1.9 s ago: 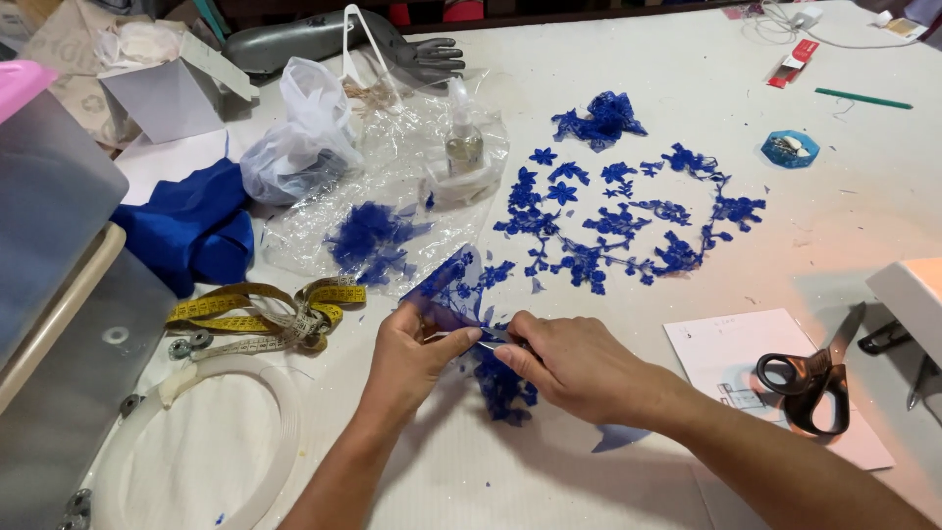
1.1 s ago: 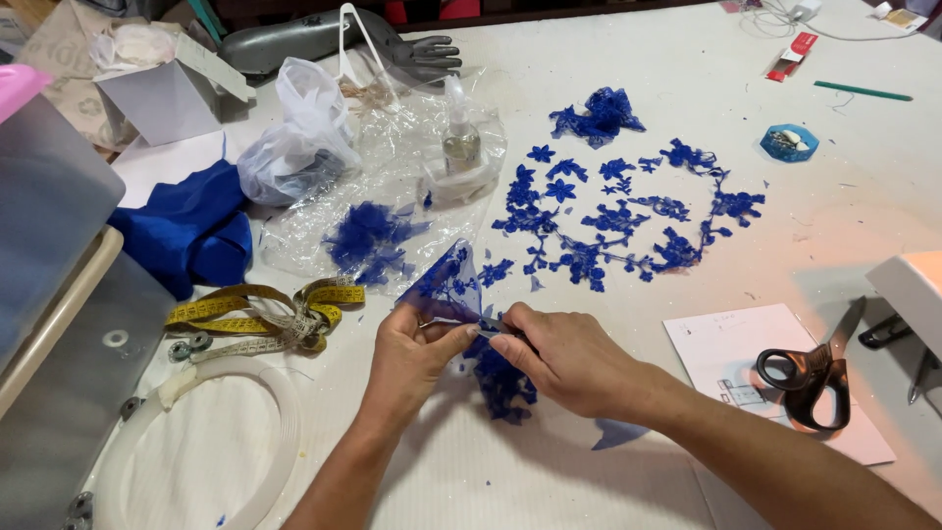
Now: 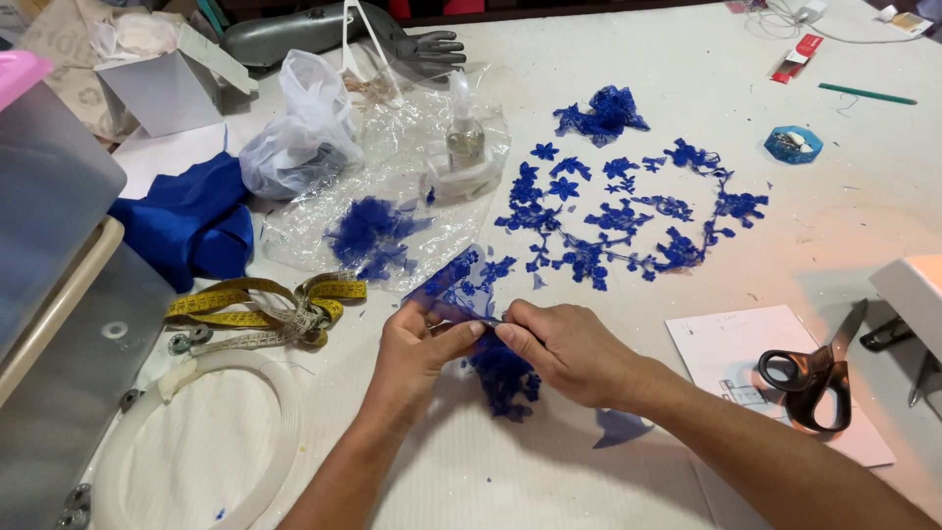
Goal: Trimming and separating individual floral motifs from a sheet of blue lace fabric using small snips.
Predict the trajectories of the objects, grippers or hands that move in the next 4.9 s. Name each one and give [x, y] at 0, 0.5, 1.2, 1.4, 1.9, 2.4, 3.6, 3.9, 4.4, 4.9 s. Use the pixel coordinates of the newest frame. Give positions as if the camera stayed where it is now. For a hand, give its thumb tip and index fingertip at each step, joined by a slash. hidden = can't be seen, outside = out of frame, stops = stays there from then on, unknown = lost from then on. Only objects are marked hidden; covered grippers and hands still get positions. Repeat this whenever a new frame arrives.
blue floral lace piece on sheer mesh: [480, 322] [481, 322] [482, 321] [482, 321] [483, 322] [483, 322] [496, 360] [492, 351] [477, 335] [479, 338]
left hand: [483, 328]/[466, 292] [483, 329]/[466, 297] [483, 328]/[467, 300] [486, 328]/[468, 299] [490, 333]/[472, 306] [493, 332]/[474, 301] [508, 351]/[497, 323] [454, 290]/[496, 301] [475, 309]/[453, 295] [480, 319]/[450, 301]

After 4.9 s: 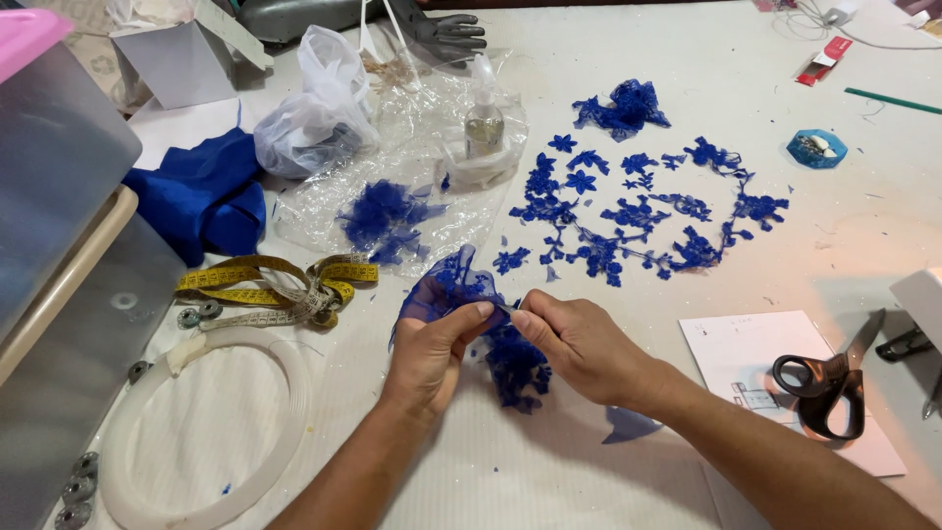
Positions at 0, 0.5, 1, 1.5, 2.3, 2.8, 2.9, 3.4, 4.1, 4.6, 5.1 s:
right hand: [520, 305]/[531, 340] [516, 307]/[515, 347] [512, 309]/[508, 348] [514, 311]/[499, 348] [511, 313]/[510, 350] [515, 311]/[500, 344] [514, 308]/[502, 346] [514, 305]/[514, 349] [517, 307]/[521, 348] stops

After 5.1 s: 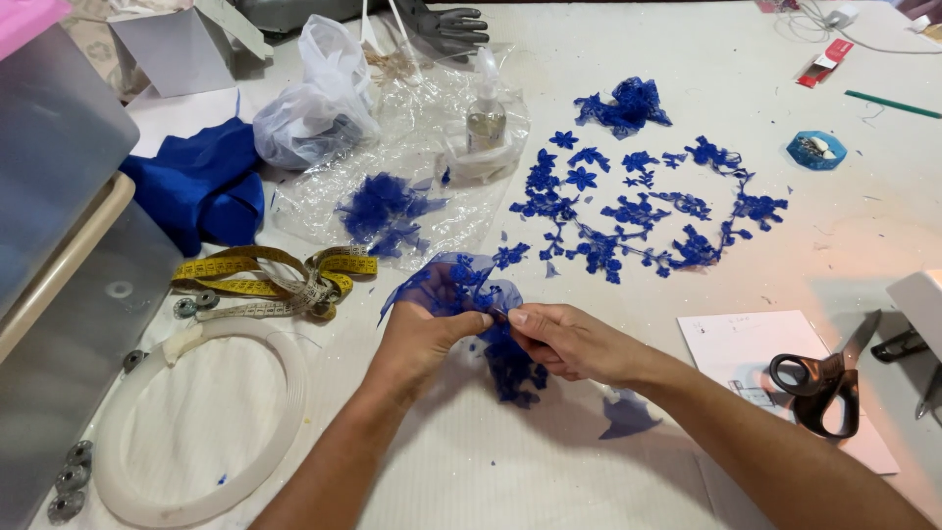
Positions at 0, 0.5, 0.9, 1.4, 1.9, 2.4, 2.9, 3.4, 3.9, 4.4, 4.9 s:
small black thread snips: [508, 315] [505, 318] [504, 317] [505, 317] [529, 323] [528, 339] [524, 342] [523, 346] [523, 349] [522, 351] [523, 363]
left hand: [498, 320]/[480, 283] [498, 324]/[488, 285] [497, 323]/[487, 283] [500, 323]/[489, 283] [488, 303]/[482, 284] [489, 298]/[488, 292] [499, 345]/[499, 301] [497, 361]/[505, 306] [496, 363]/[508, 309] [492, 369]/[507, 313] [493, 379]/[513, 328]
right hand: [515, 306]/[524, 346] [514, 312]/[525, 351] [514, 310]/[528, 349] [514, 310]/[528, 348] [539, 315]/[546, 355] [535, 328]/[545, 374] [534, 331]/[545, 376] [532, 333]/[549, 376] [530, 339]/[550, 377] [528, 343]/[551, 379] [526, 353]/[553, 387]

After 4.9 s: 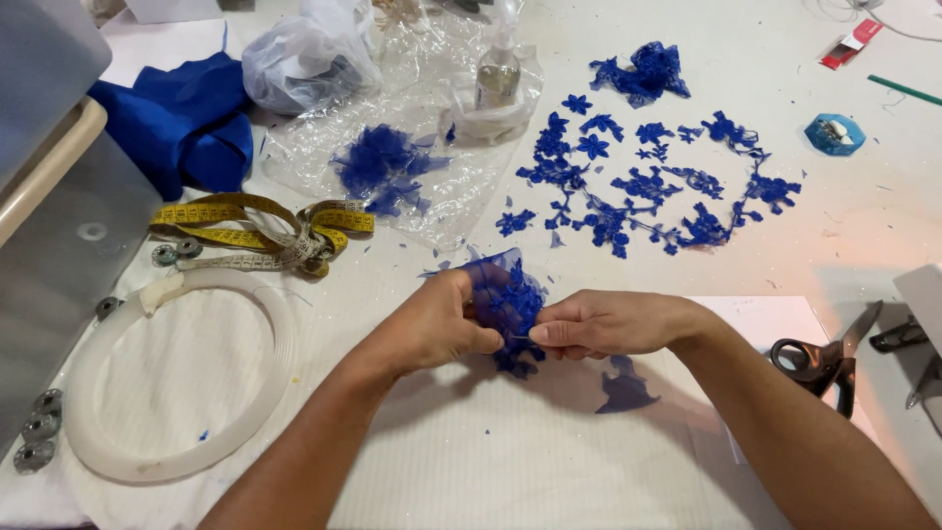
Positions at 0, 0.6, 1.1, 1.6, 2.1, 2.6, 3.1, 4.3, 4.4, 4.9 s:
blue floral lace piece on sheer mesh: [506, 308] [508, 316] [509, 312] [497, 286] stops
small black thread snips: [528, 334] [525, 350] [526, 346] [541, 268] [523, 282] [521, 280] stops
left hand: [496, 349]/[519, 298] [494, 363]/[521, 311] [494, 362]/[520, 305] [498, 288]/[487, 238] [496, 266]/[468, 223] [497, 274]/[471, 226] [499, 270]/[475, 230] stops
right hand: [532, 325]/[557, 361] [525, 344]/[554, 372] [527, 340]/[554, 369] [544, 261]/[553, 305] [519, 291]/[530, 310] [519, 283]/[524, 307] [515, 282]/[520, 306] [525, 270]/[525, 314] stops

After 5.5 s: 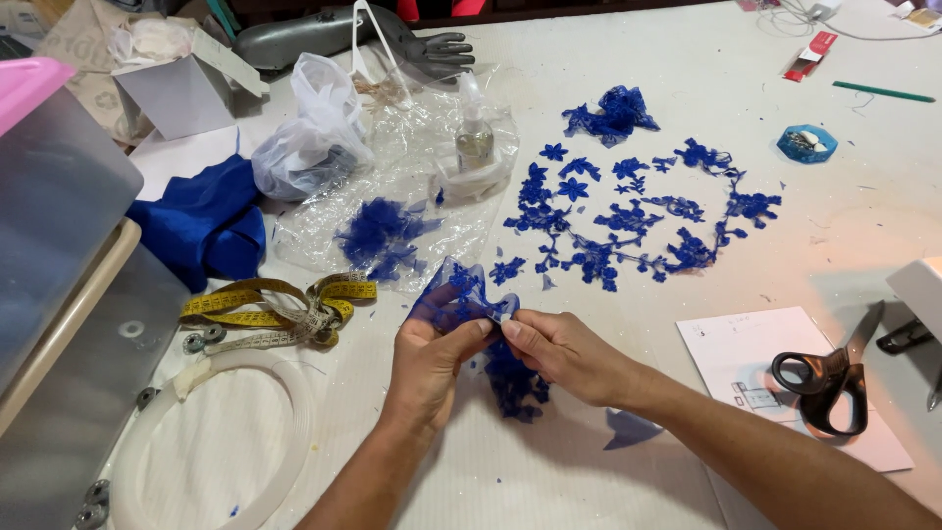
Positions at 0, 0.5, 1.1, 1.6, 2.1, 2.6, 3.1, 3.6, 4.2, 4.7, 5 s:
blue floral lace piece on sheer mesh: [492, 334] [492, 335] [493, 336] [493, 334] [504, 324] [518, 348] [516, 371] [504, 382] [508, 377] [497, 366] [498, 368]
small black thread snips: [502, 324] [502, 323] [502, 322] [502, 322] [564, 278] [536, 283] [504, 310] [522, 272] [516, 283] [538, 334] [528, 335]
left hand: [491, 326]/[468, 290] [494, 328]/[468, 289] [495, 329]/[469, 290] [496, 327]/[469, 286] [505, 336]/[465, 253] [447, 395]/[406, 276] [527, 374]/[520, 320] [511, 370]/[513, 357] [520, 356]/[514, 344] [487, 328]/[484, 319] [487, 329]/[485, 321]
right hand: [510, 316]/[515, 359] [509, 316]/[515, 358] [509, 316]/[517, 359] [509, 316]/[517, 358] [527, 280]/[527, 274] [516, 310]/[512, 304] [500, 344]/[477, 324] [499, 294]/[494, 274] [496, 311]/[498, 296] [529, 347]/[534, 349] [523, 353]/[541, 358]

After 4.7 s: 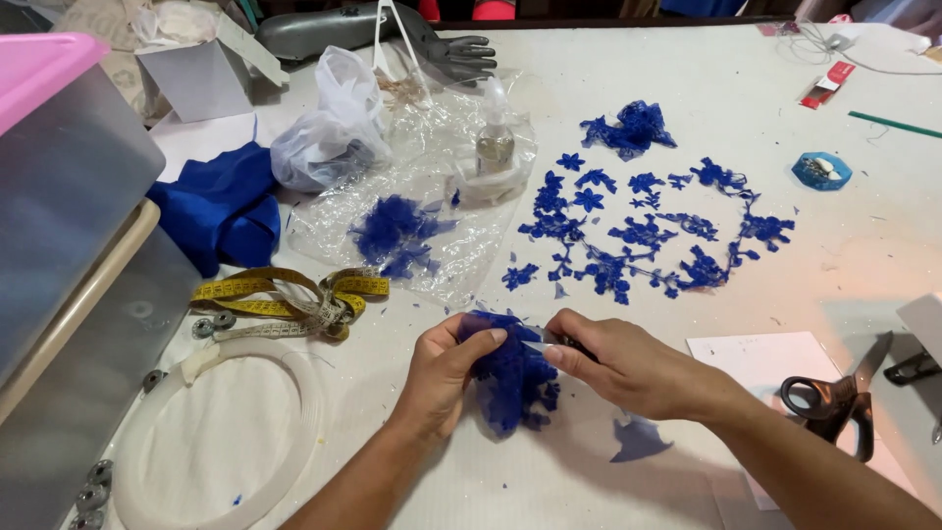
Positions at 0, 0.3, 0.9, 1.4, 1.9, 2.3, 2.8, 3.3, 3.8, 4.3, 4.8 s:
small black thread snips: [555, 342] [544, 342] [535, 340] [527, 337] [526, 335] [525, 333] [524, 333] [555, 362] [551, 389] [538, 397] [533, 407]
left hand: [504, 332]/[499, 323] [503, 333]/[500, 325] [504, 336]/[500, 323] [506, 334]/[502, 326] [504, 334]/[503, 325] [503, 334]/[502, 326] [504, 333]/[499, 328] [503, 334]/[498, 337] [516, 384]/[516, 380] [517, 394]/[516, 388] [511, 404]/[515, 397]
right hand: [546, 354]/[548, 356] [539, 359]/[554, 366] [534, 356]/[545, 354] [534, 350]/[545, 355] [533, 347]/[543, 354] [530, 344]/[539, 356] [531, 341]/[541, 356] [564, 362]/[578, 401] [559, 381]/[582, 421] [543, 387]/[570, 425] [536, 403]/[568, 432]

